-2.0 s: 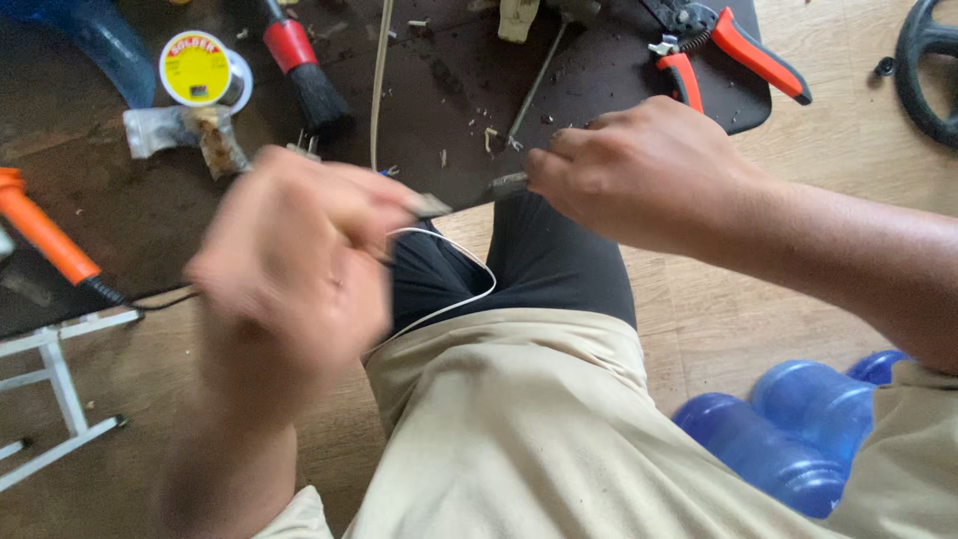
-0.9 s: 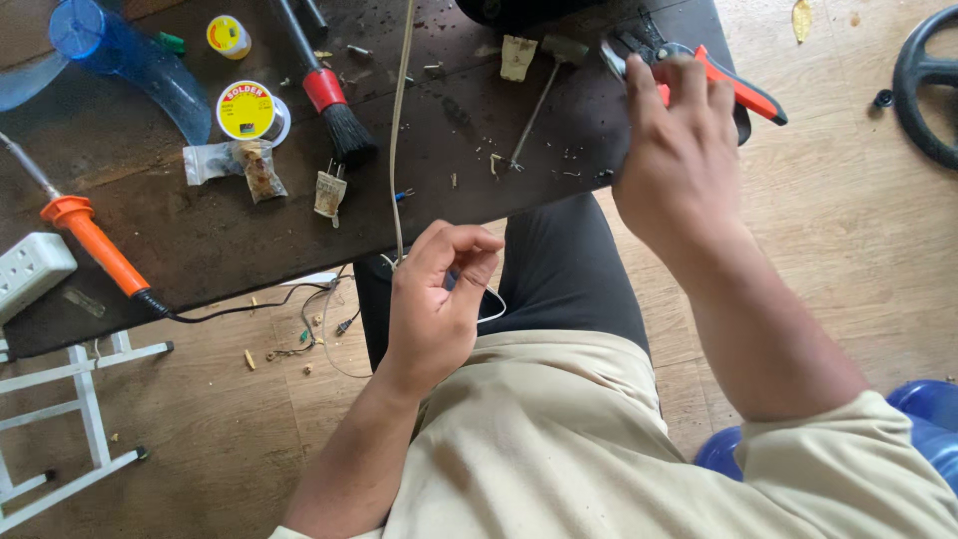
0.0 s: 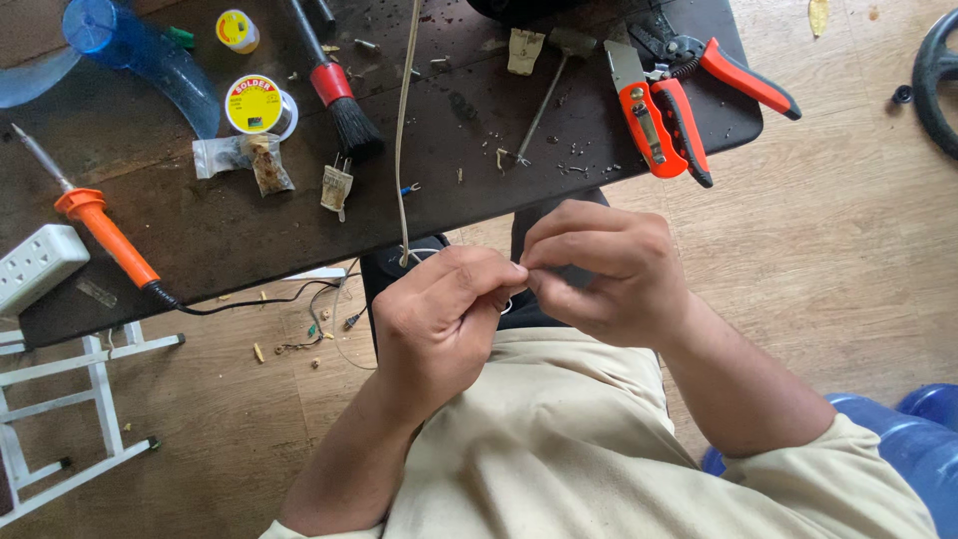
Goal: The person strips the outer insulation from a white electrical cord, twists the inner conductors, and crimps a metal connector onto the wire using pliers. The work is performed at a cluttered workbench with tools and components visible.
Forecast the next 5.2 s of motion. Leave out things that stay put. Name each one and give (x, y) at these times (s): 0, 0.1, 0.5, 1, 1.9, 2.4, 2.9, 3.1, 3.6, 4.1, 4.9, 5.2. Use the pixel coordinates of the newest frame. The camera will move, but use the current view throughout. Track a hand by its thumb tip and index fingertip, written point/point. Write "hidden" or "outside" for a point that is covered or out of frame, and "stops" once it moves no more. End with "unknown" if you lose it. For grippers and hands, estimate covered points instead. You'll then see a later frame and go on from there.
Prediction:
white electrical cord: (403, 225) (402, 225) (402, 223) (407, 224) (403, 222) (416, 220) (404, 197) (400, 195) (398, 209) (409, 235) stops
orange-handled wire stripper pliers: (700, 78) (700, 78) (700, 78) (700, 78) (700, 78) (700, 78) (700, 78) (700, 78) (700, 78) (689, 101) (755, 144) (709, 249)
left hand: (505, 277)/(513, 268) (502, 277)/(513, 272) (508, 291)/(510, 276) (510, 261)/(501, 249) (510, 258)/(510, 239) (533, 259)/(527, 250) (500, 204)/(498, 208) (483, 204)/(486, 205) (484, 232)/(479, 212) (525, 227)/(532, 222) (552, 215)/(557, 210) (593, 221)/(586, 179)
right hand: (538, 273)/(532, 265) (535, 276)/(532, 268) (528, 274)/(522, 276) (524, 258)/(513, 248) (529, 245)/(524, 245) (544, 245)/(533, 254) (523, 199)/(519, 205) (527, 206)/(518, 209) (544, 209)/(536, 210) (696, 216)/(737, 72) (771, 233)/(795, 124) (758, 348)/(679, 236)

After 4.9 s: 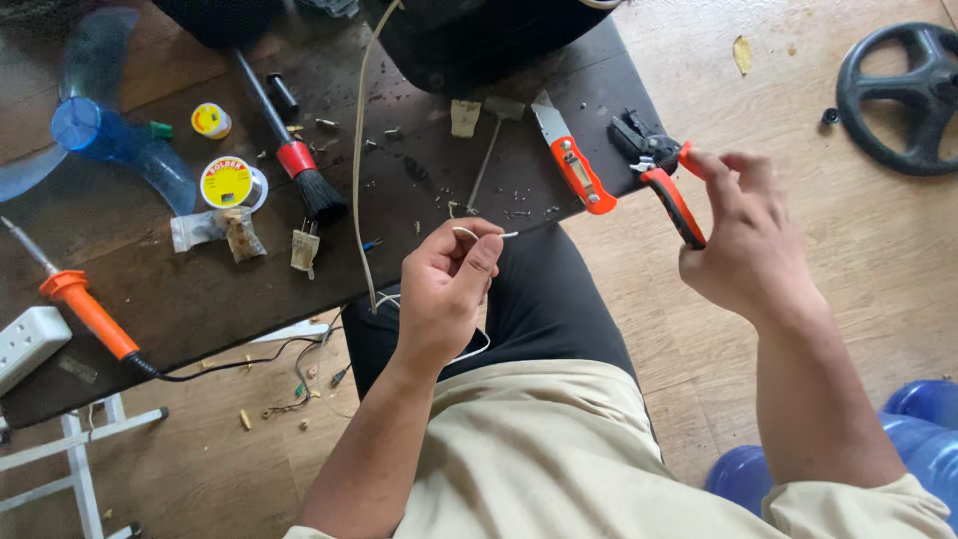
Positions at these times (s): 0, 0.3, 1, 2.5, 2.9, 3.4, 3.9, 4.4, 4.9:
white electrical cord: (367, 274) (364, 275) (355, 273) (351, 278) (350, 275) (342, 265) stops
orange-handled wire stripper pliers: (669, 168) (625, 264) (545, 313) (469, 313) (474, 320) (515, 278) (496, 305) (491, 333) (491, 312)
left hand: (495, 246)/(501, 241) (527, 248)/(519, 212) (498, 277)/(481, 279) (397, 321)/(413, 306) (432, 339)/(406, 304) (380, 307)/(385, 267) (414, 295)/(396, 283) (441, 302)/(429, 288) (434, 300)/(427, 284)
right hand: (700, 243)/(702, 147) (686, 349)/(608, 254) (588, 386)/(537, 288) (501, 323)/(475, 261) (505, 340)/(472, 271) (523, 345)/(505, 244) (510, 372)/(490, 275) (507, 398)/(467, 298) (503, 369)/(472, 272)

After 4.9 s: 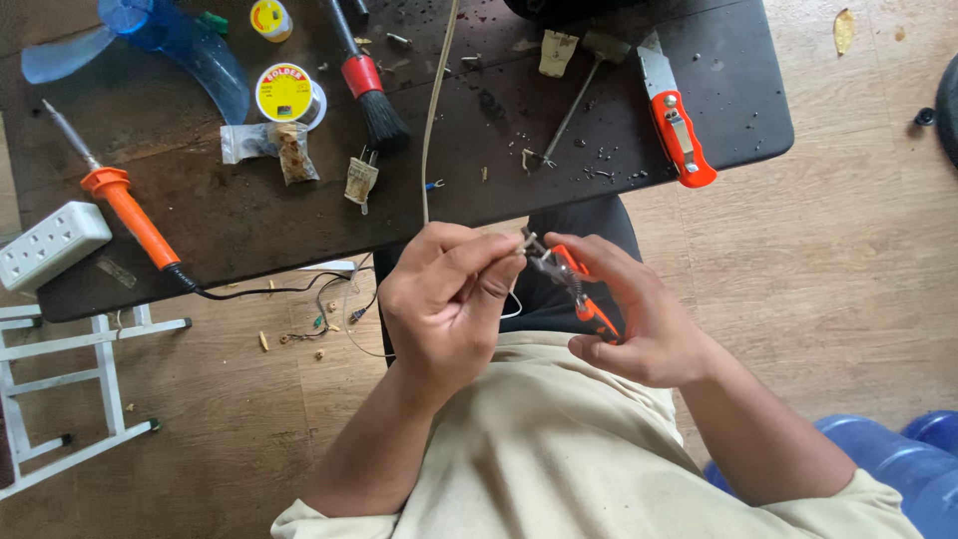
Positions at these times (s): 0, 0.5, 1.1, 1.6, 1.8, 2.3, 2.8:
orange-handled wire stripper pliers: (578, 283) (570, 279) (568, 294) (566, 312) stops
left hand: (518, 260)/(513, 241) (499, 267)/(506, 258) (505, 290)/(506, 275) (498, 312)/(481, 298) (490, 311)/(481, 297) (481, 314)/(469, 297) (487, 316)/(471, 300)
right hand: (569, 345)/(551, 236) (573, 321)/(566, 218) (575, 327)/(564, 231) (564, 319)/(574, 247) (564, 321)/(572, 247) (566, 316)/(574, 245) (565, 331)/(570, 249)

